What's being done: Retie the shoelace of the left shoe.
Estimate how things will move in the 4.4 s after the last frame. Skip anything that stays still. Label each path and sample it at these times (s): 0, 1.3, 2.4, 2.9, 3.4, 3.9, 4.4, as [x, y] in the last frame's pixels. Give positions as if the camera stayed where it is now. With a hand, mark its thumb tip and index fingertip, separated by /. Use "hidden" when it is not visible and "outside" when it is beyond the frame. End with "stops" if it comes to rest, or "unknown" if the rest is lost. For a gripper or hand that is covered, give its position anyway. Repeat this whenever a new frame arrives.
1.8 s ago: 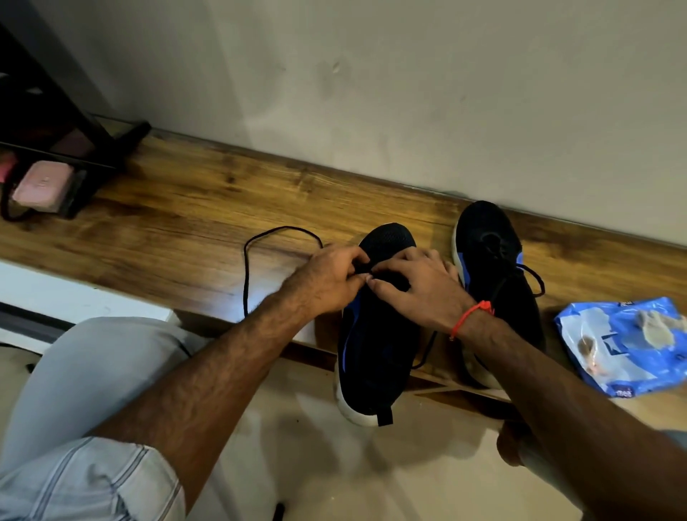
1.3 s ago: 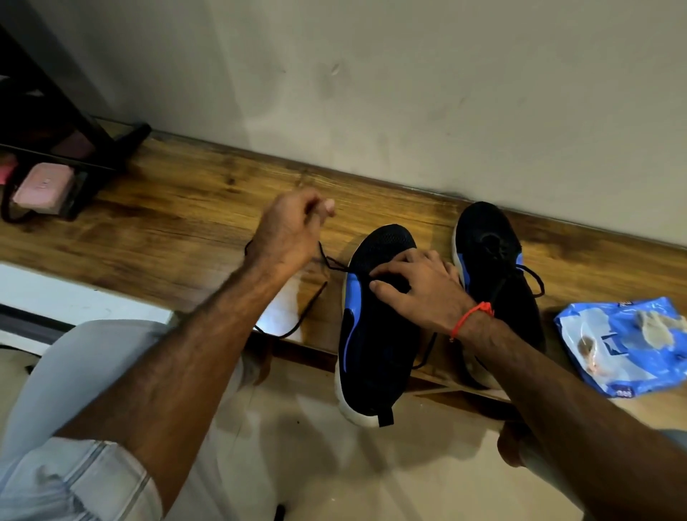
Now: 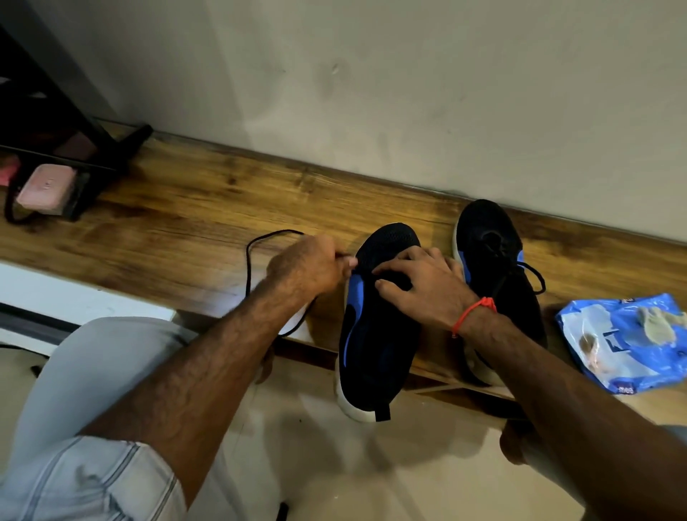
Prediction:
black and blue sneaker: [378, 324] [377, 322] [384, 328] stops
black shoelace: [341, 257] [327, 265] [391, 271] [409, 278] [409, 276] [417, 274] [408, 269]
left hand: [355, 255]/[349, 269] [320, 321]/[306, 315] [396, 269]/[394, 269] [404, 280]/[399, 278] [399, 275]/[399, 274] [399, 284]/[393, 260] [392, 275]/[356, 227]
right hand: [376, 276]/[371, 264] [436, 268]/[404, 248] [415, 286]/[416, 287] [422, 280]/[412, 280] [421, 276]/[412, 278] [424, 266]/[420, 276] [418, 278]/[412, 263]

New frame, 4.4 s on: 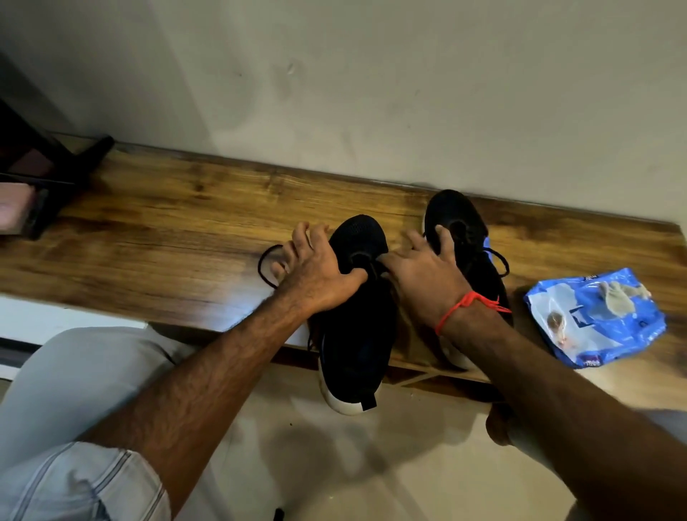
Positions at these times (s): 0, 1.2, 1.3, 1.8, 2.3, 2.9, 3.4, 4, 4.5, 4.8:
black shoelace: [378, 262] [390, 257] [388, 257] [390, 261] [385, 263] [360, 255] [373, 184] outside outside outside
left hand: [362, 270]/[325, 225] [361, 259]/[325, 242] [342, 248]/[327, 260] [336, 273]/[333, 276] [325, 275]/[324, 260] [345, 250]/[352, 257] [340, 9]/[371, 6] unknown
right hand: [387, 271]/[382, 256] [429, 239]/[420, 216] [397, 258]/[385, 239] [415, 248]/[417, 247] [398, 261]/[397, 259] [372, 255]/[369, 257] [458, 9]/[416, 2] unknown

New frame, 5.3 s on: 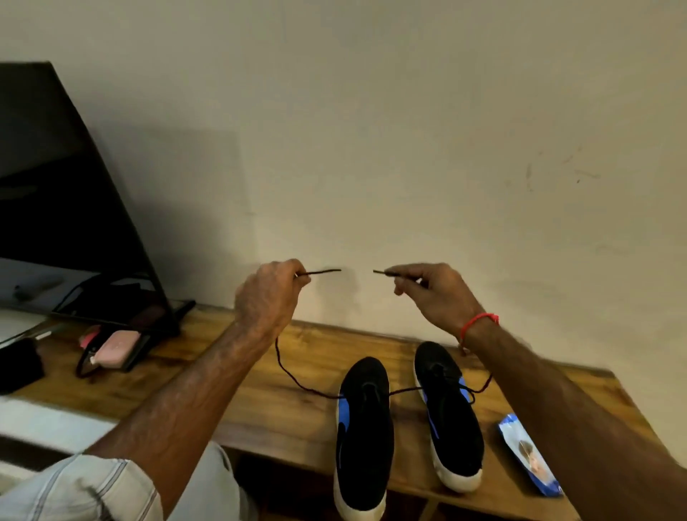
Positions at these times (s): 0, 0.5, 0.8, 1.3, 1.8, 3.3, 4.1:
black and blue sneaker: [364, 438] [361, 422] stops
black shoelace: [363, 393] [366, 380] [366, 384] [353, 393] [355, 395] [360, 398] [322, 378]
left hand: [312, 274]/[306, 275] [376, 393]/[348, 393] [361, 398]/[355, 398] [343, 398]/[351, 402] [348, 394]/[356, 397] [357, 391]/[365, 402] [276, 325]/[282, 323]
right hand: [400, 278]/[387, 271] [384, 377]/[378, 373] [378, 384]/[373, 384] [362, 391]/[363, 393] [363, 397]/[370, 401] [361, 402]/[366, 405] [356, 397]/[359, 396]

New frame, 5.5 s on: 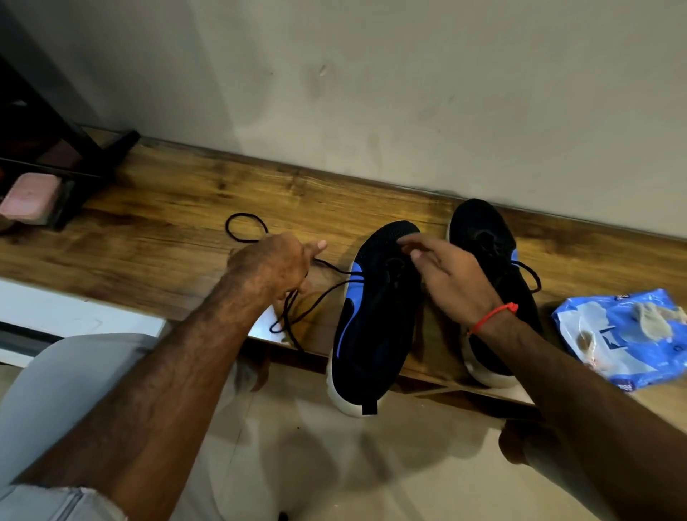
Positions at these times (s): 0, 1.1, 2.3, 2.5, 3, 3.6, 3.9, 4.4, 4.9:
black and blue sneaker: [375, 319] [388, 324] [397, 322] [397, 322] [397, 322] [397, 320] [395, 326] [395, 328] [389, 329]
black shoelace: [325, 271] [335, 263] [390, 227] [396, 216] [402, 188] [352, 241] [397, 266] [403, 284] [327, 266]
left hand: [320, 252]/[312, 267] [336, 245]/[338, 245] [374, 226]/[384, 219] [373, 222]/[380, 210] [334, 172]/[322, 170] [324, 160]/[322, 145] [395, 262]/[399, 253] [402, 279]/[400, 277] [406, 283]/[395, 283]
right hand: [413, 248]/[397, 240] [395, 294]/[409, 274] [408, 234]/[413, 199] [431, 214]/[422, 228] [436, 239]/[426, 215] [411, 295]/[430, 281] [404, 294]/[412, 285] [414, 283]/[412, 288] [412, 284]/[405, 286]

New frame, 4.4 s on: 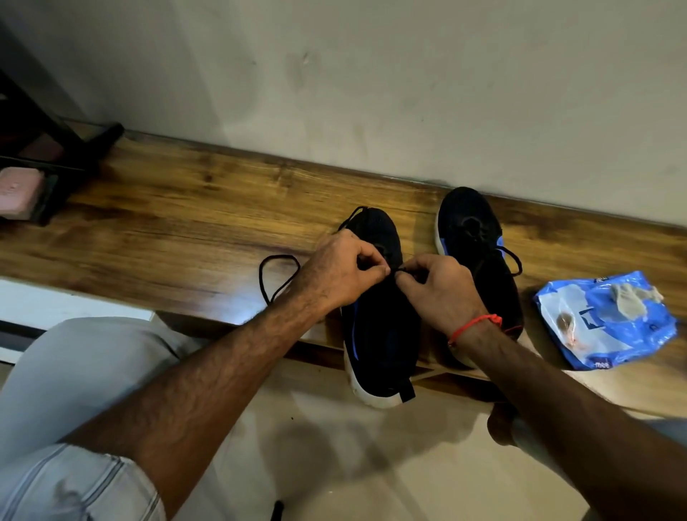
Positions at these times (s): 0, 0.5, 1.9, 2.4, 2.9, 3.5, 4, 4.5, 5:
black and blue sneaker: [380, 312] [374, 313] [369, 310] [367, 310] [362, 309] [350, 302] [355, 299] stops
black shoelace: [389, 270] [313, 254] [309, 252] [304, 254] [303, 251] [299, 244] [381, 258] [382, 253] [400, 255]
left hand: [387, 265]/[386, 264] [392, 269]/[381, 269] [382, 266]/[380, 269] [384, 268]/[383, 267] [380, 267]/[382, 270] [375, 267]/[361, 246] [371, 268]/[315, 213] [372, 277]/[314, 219] [371, 275]/[312, 227]
right hand: [398, 269]/[398, 274] [397, 270]/[390, 273] [394, 270]/[390, 269] [395, 268]/[389, 266] [385, 269]/[381, 266] [407, 247]/[403, 256] [400, 265]/[391, 259] [406, 257]/[404, 250] [447, 236]/[441, 235]

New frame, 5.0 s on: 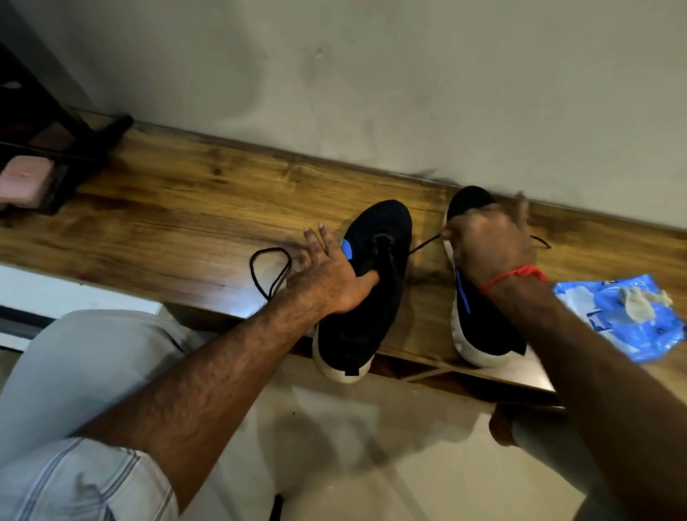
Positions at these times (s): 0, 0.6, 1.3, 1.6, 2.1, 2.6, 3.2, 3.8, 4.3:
black shoelace: [408, 252] [395, 245] [382, 247] [385, 248] [458, 189] outside outside [405, 274] [401, 250]
left hand: [379, 272]/[320, 223] [382, 245]/[353, 241] [354, 250]/[348, 255] [368, 246]/[368, 250] [455, 13]/[499, 6] unknown
right hand: [455, 235]/[450, 233] [413, 248]/[410, 233] [403, 252]/[409, 257] [400, 256]/[402, 259] outside/[511, 21] unknown

